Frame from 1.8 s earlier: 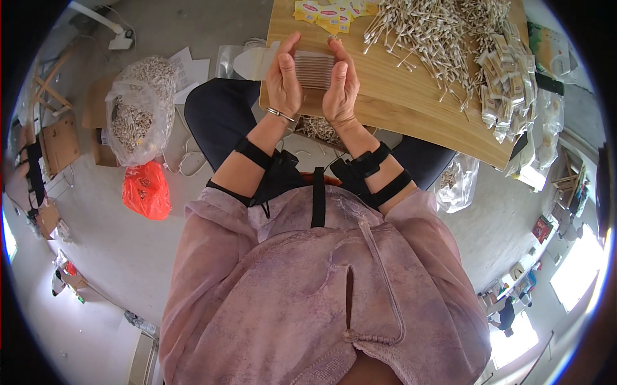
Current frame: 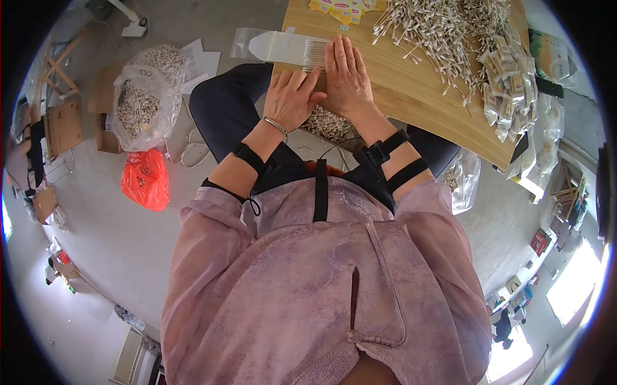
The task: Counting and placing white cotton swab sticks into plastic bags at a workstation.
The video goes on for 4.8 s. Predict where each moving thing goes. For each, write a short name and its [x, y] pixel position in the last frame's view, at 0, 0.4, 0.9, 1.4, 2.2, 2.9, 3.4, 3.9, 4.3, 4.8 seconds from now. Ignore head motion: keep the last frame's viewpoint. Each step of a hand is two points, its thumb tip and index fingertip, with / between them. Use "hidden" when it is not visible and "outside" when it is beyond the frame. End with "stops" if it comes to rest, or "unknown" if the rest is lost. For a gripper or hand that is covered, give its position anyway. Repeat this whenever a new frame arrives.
aligned bunch of cotton swabs: [320, 55] [320, 52] [320, 52] [319, 50] [322, 50] [323, 55] [322, 58] [315, 51] [310, 54] [305, 56]
left hand: [323, 94]/[319, 69] [331, 91]/[323, 61] [332, 90]/[320, 63] [336, 86]/[320, 55] [332, 76]/[321, 51] [318, 68]/[318, 43] [317, 65]/[319, 45] [313, 58]/[313, 33] [301, 45]/[300, 24] [290, 43]/[298, 28]
right hand: [314, 90]/[331, 43] [318, 84]/[331, 42] [319, 85]/[330, 43] [318, 81]/[330, 43] [316, 80]/[330, 43] [308, 91]/[329, 43] [301, 91]/[329, 43] [295, 83]/[327, 42] unknown

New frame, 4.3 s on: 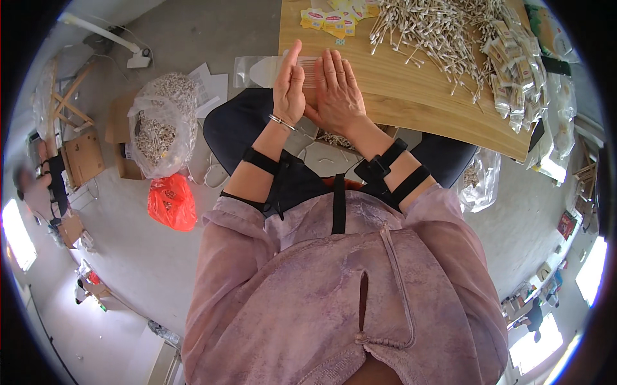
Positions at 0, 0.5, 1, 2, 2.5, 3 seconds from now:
aligned bunch of cotton swabs: [311, 72] [307, 74] [299, 74] [283, 73] stops
left hand: [300, 66]/[296, 43] [289, 65]/[295, 47] [266, 86]/[271, 49] [265, 57]/[268, 60] [270, 57]/[274, 62] [277, 56]/[278, 66]

